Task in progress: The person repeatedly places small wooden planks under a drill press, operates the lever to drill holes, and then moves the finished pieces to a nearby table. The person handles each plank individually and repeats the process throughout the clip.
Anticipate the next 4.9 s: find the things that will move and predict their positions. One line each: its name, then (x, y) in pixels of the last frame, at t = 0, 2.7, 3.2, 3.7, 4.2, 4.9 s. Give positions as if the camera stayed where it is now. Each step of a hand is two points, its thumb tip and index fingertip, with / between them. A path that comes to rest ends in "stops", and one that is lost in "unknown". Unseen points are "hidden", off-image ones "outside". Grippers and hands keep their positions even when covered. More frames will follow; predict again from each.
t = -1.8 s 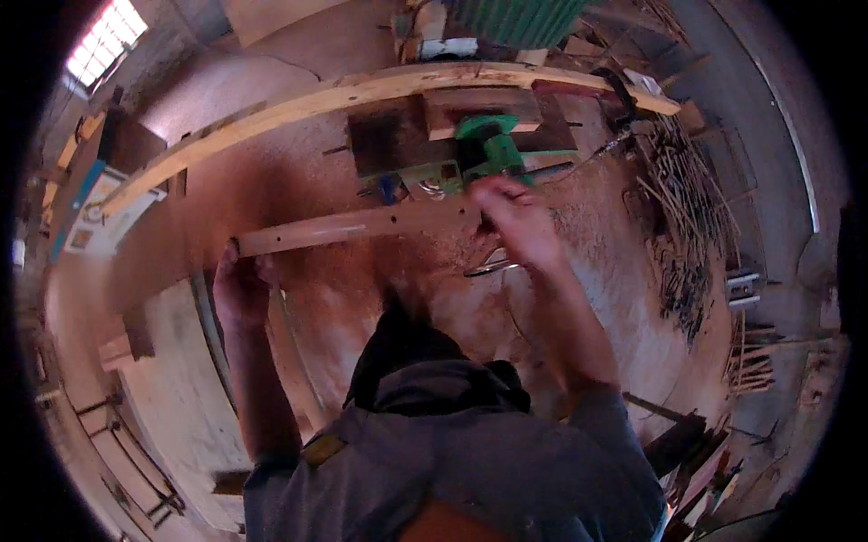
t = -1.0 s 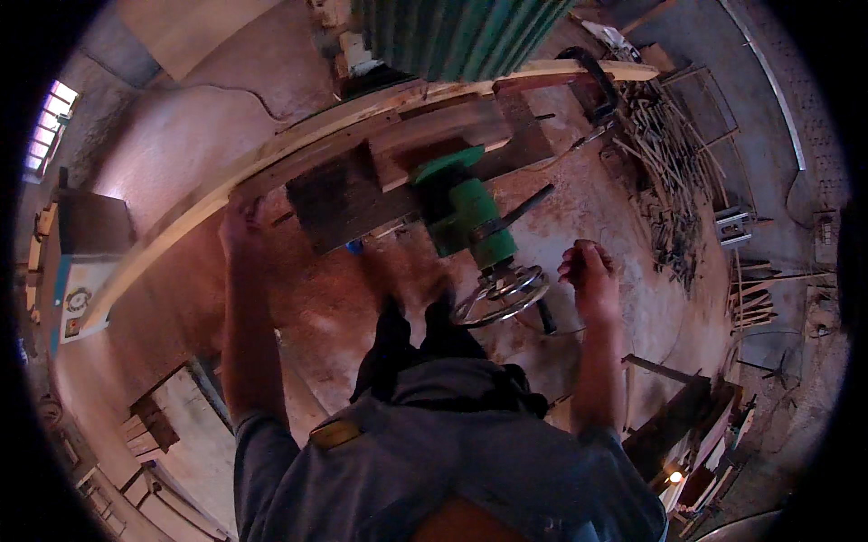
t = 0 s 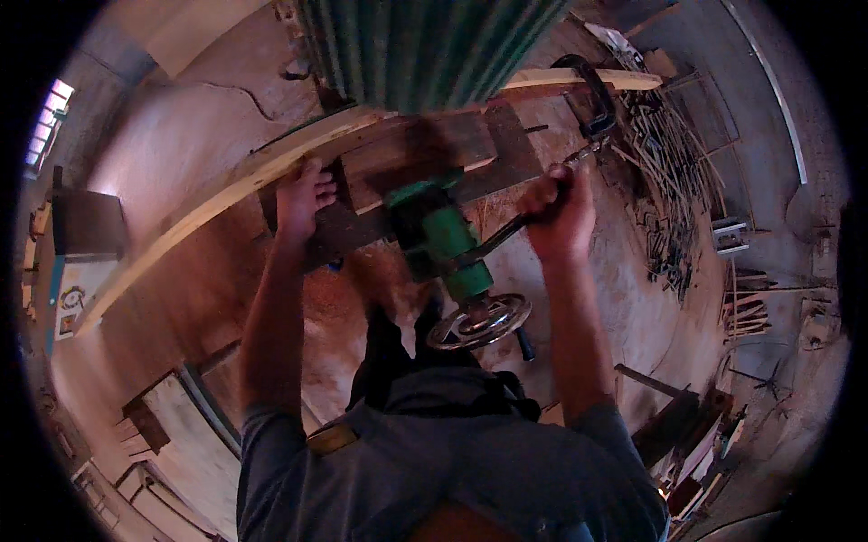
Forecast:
green drill press lever with white handle: hidden (769, 235) (726, 251) (678, 261) hidden hidden
black vise clamp lever: (502, 236) (412, 266) (412, 266) (412, 266) (412, 266) (505, 237)
right hand: (542, 193)/(530, 186) (805, 382)/(795, 351) (747, 391)/(747, 358) (700, 368)/(700, 338) unknown

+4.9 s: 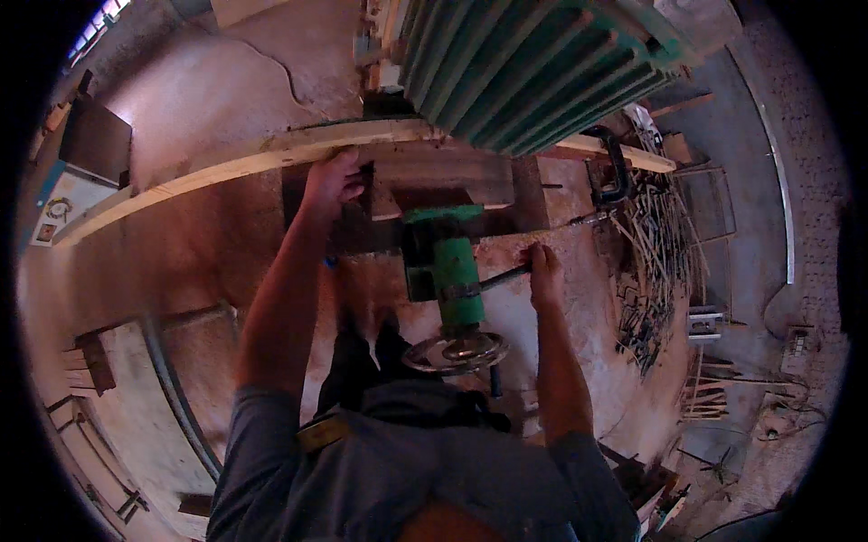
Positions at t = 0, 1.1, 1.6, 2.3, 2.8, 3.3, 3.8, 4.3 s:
small wooden plank with holes: (414, 146) (198, 352) (218, 517) (216, 514) (216, 514) (216, 514) (216, 514) hidden
small wooden plank with holes: hidden hidden (86, 382) (86, 382) (84, 380) (117, 406) (227, 395) (297, 314)
left hand: (347, 155)/(348, 154) (188, 395)/(189, 368) (213, 519)/(217, 521) (163, 469)/(159, 472) (102, 373)/(112, 376) (175, 417)/(175, 402) (151, 369)/(157, 351) (165, 268)/(177, 260)
right hand: (544, 244)/(532, 250) (262, 384)/(251, 356) (242, 385)/(238, 367) (232, 385)/(234, 373) (286, 380)/(296, 369) (167, 410)/(157, 383) (277, 400)/(272, 382) (442, 349)/(428, 319)

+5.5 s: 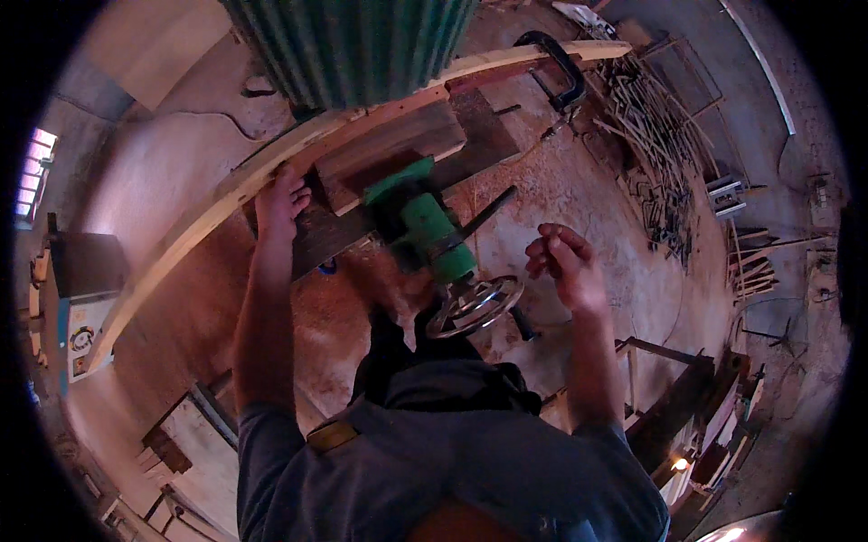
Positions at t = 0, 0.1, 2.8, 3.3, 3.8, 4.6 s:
green drill press lever with white handle: hidden hidden hidden (749, 190) (687, 219) hidden

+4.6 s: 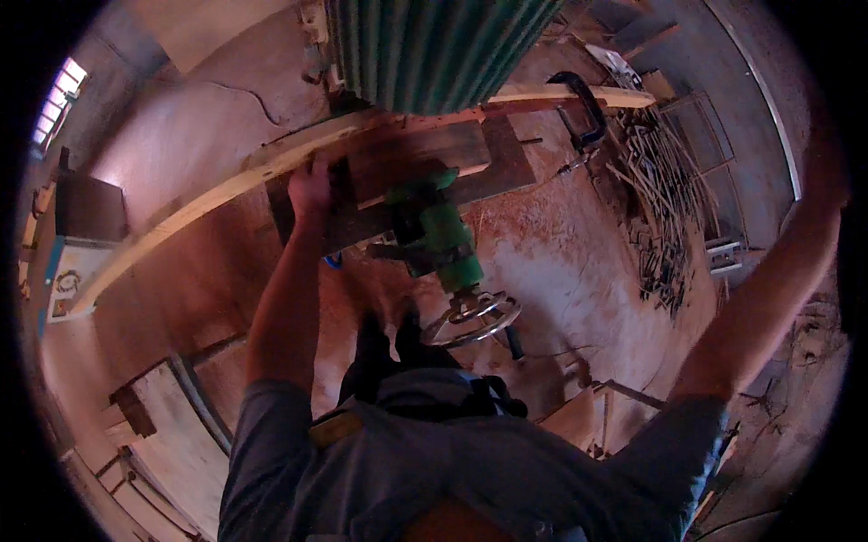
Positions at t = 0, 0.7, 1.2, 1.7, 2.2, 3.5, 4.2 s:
small wooden plank with holes: (396, 126) (384, 133) (197, 216) (182, 445) (222, 500) (248, 529) (248, 529)
black vise clamp lever: (408, 252) (491, 240) stops
left hand: (323, 154)/(318, 164) (312, 156)/(319, 164) (132, 244)/(143, 240) (156, 431)/(154, 414) (232, 478)/(239, 476) (135, 425)/(145, 434) (162, 433)/(168, 425)

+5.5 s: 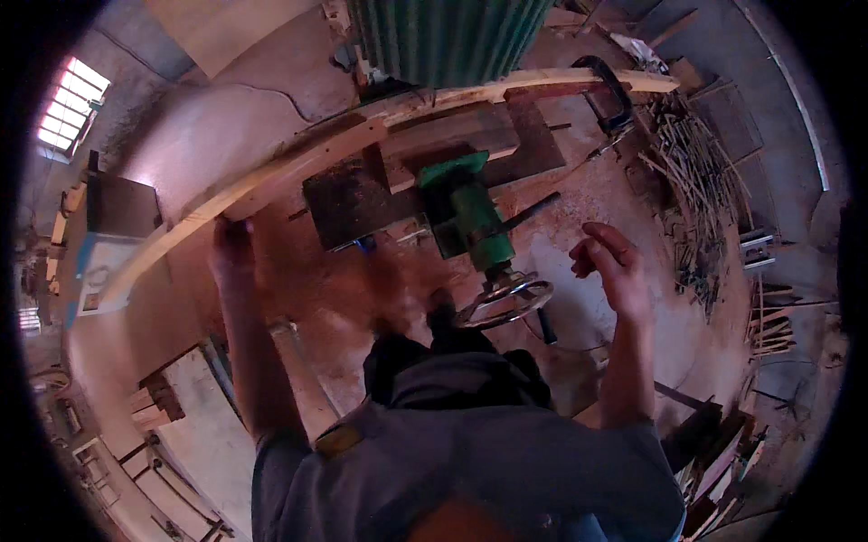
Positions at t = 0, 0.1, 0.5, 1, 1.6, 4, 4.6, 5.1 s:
small wooden plank with holes: (304, 164) (309, 161) (320, 160) (406, 122) (409, 118) stops
green drill press lever with white handle: hidden hidden hidden hidden hidden (796, 182) (737, 230) (704, 238)
black vise clamp lever: (523, 217) (523, 217) (523, 217) (523, 217) (519, 212) (436, 232) stops
left hand: (212, 224)/(221, 212) (220, 213)/(228, 205) (248, 195)/(254, 190) (341, 148)/(340, 150) (352, 148)/(350, 145) (346, 164)/(346, 157) (348, 162)/(347, 154) (354, 155)/(352, 151)
right hand: (590, 243)/(583, 225) (592, 246)/(584, 231) (575, 269)/(570, 258) (578, 246)/(571, 238) (563, 168)/(538, 174) unknown

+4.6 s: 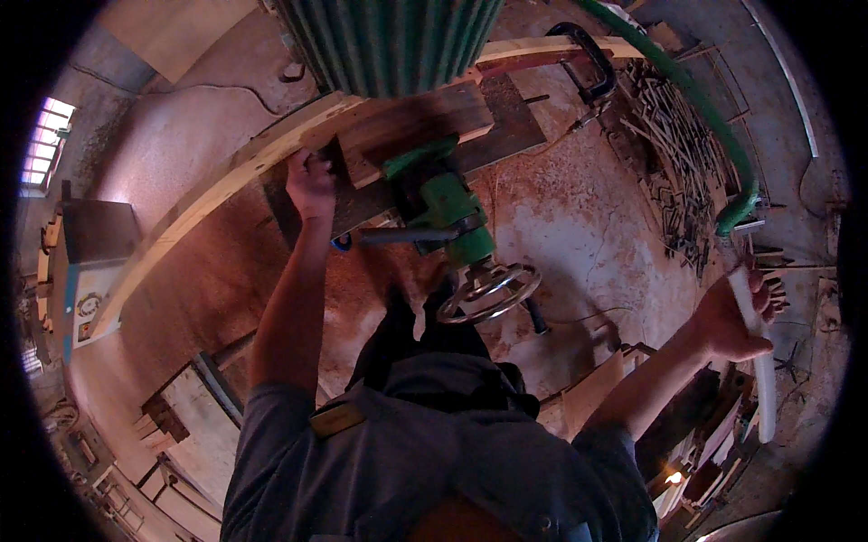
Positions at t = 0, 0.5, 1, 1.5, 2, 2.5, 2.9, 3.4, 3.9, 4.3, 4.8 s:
small wooden plank with holes: (377, 108) (375, 108) (374, 102) (383, 103) (296, 150) (187, 388) (207, 437) (281, 511) (286, 511) (276, 518) (276, 518)
green drill press lever with white handle: (735, 214) (699, 220) hidden hidden hidden hidden hidden hidden hidden hidden hidden
black vise clamp lever: (406, 234) (406, 234) (406, 234) (498, 210) (511, 205) hidden hidden hidden hidden hidden hidden
left hand: (312, 160)/(310, 151) (317, 152)/(314, 147) (316, 147)/(310, 142) (312, 144)/(316, 149) (219, 199)/(226, 193) (154, 383)/(156, 366) (207, 424)/(211, 411) (285, 499)/(290, 503) (293, 503)/(293, 508) (185, 441)/(189, 448) (169, 425)/(173, 422)
right hand: (765, 355)/(763, 315) (729, 330)/(730, 301) unknown

